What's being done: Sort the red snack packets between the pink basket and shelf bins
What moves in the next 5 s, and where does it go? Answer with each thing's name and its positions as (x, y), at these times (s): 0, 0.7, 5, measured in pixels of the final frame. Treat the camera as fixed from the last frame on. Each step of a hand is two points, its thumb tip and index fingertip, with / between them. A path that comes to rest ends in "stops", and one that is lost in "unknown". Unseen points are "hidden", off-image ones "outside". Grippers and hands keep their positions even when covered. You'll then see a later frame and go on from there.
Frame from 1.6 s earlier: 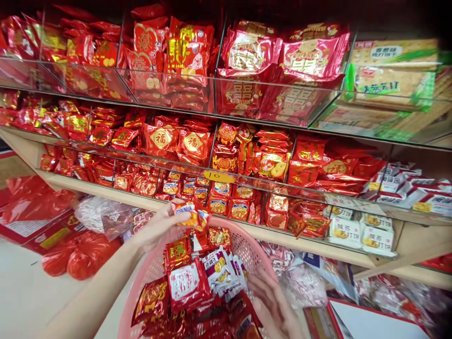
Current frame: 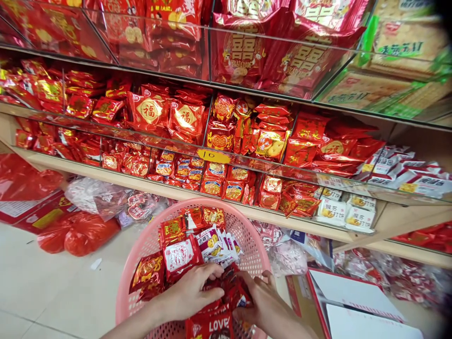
small stack of red snack packets with blue labels: (239, 296) (244, 311) (242, 309)
left hand: (222, 294)/(228, 280) (239, 334)/(238, 290) (187, 184)/(185, 186)
right hand: (238, 311)/(233, 280) (237, 272)/(244, 258) (257, 281)/(250, 267)

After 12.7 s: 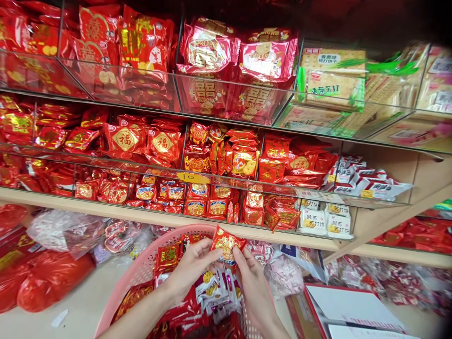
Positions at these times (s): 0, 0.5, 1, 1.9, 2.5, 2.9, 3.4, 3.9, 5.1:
red and gold cookie packet: (227, 245) (230, 253) (229, 258) (226, 259) (226, 262) (226, 263) (224, 263) (219, 267) (216, 292)
red and gold cookie packet: hidden hidden hidden hidden hidden hidden (209, 215) (193, 247) (209, 268)
left hand: (225, 250)/(226, 250) (216, 211)/(219, 201) (221, 199)/(220, 185) (224, 201)/(222, 186) (220, 202)/(226, 188) (219, 203)/(230, 194) (208, 222)/(205, 212) (193, 247)/(188, 229) (206, 275)/(195, 241)
right hand: (236, 250)/(230, 238) (242, 252)/(236, 246) (239, 256)/(233, 251) (236, 258)/(230, 256) (236, 260)/(230, 258) (236, 263)/(230, 260) (236, 263)/(229, 261) (233, 265)/(224, 263) (232, 266)/(219, 262)

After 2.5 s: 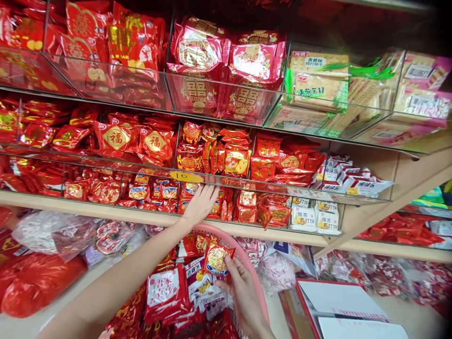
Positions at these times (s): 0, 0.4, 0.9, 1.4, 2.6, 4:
red and gold cookie packet: (219, 259) (218, 261) (216, 261) (211, 264) (208, 289) hidden
red and gold cookie packet: hidden hidden (202, 214) (185, 245) (202, 266) hidden
left hand: (214, 201)/(219, 187) (213, 201)/(224, 192) (200, 220)/(197, 211) (185, 245)/(181, 228) (198, 273)/(188, 240) unknown
right hand: (228, 258)/(223, 255) (228, 260)/(223, 258) (228, 260)/(221, 258) (225, 262)/(217, 260) (224, 263)/(211, 259) outside

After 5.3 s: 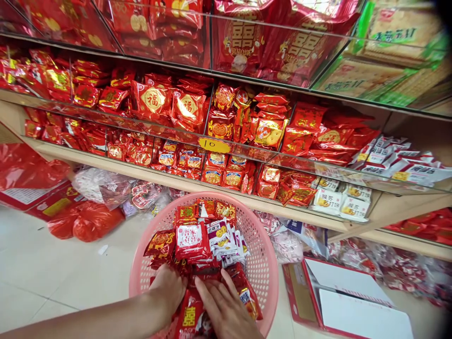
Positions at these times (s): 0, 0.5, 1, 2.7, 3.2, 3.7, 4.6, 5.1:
red and gold cookie packet: hidden hidden hidden hidden (190, 237) (207, 230) (263, 235) (252, 248)
stack of red LOVE snack packets: (194, 316) (196, 318) (198, 315) (204, 293) (204, 274) (204, 274) (213, 301) (214, 305)
left hand: (165, 328)/(184, 285) (172, 338)/(188, 281) (174, 329)/(188, 280) (162, 324)/(186, 282) (179, 252)/(195, 214) (208, 251)/(209, 211) (190, 277)/(194, 277) (203, 263)/(216, 278)
right hand: outside/(195, 280) outside/(198, 291) (211, 315)/(202, 290) (211, 297)/(206, 284) (227, 249)/(212, 232) (220, 224)/(209, 221) (274, 235)/(267, 234) (265, 248)/(257, 243)

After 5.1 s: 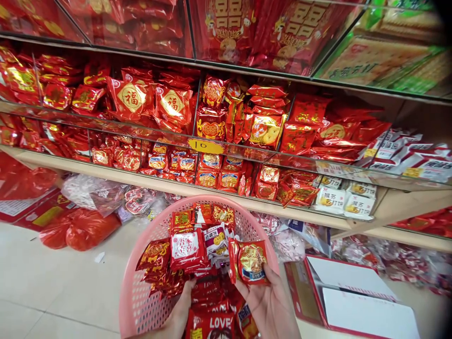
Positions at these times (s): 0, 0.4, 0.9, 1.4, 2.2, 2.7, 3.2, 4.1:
red and gold cookie packet: (251, 262) (249, 260) (248, 262) (250, 262) (246, 264) (225, 254) (195, 268) hidden
stack of red LOVE snack packets: (213, 324) (218, 319) (220, 323) (222, 322) (222, 325) outside outside (208, 333)
left hand: (199, 276)/(214, 290) (204, 276)/(224, 288) (201, 276)/(223, 288) (205, 279)/(210, 278) (224, 287)/(226, 282) (227, 286)/(234, 234) (184, 283)/(206, 237) outside/(207, 284)
right hand: (265, 261)/(257, 255) (263, 260)/(257, 254) (261, 261)/(255, 256) (263, 261)/(252, 255) (261, 262)/(255, 257) (226, 259)/(230, 243) (207, 279)/(208, 250) outside/(212, 310)

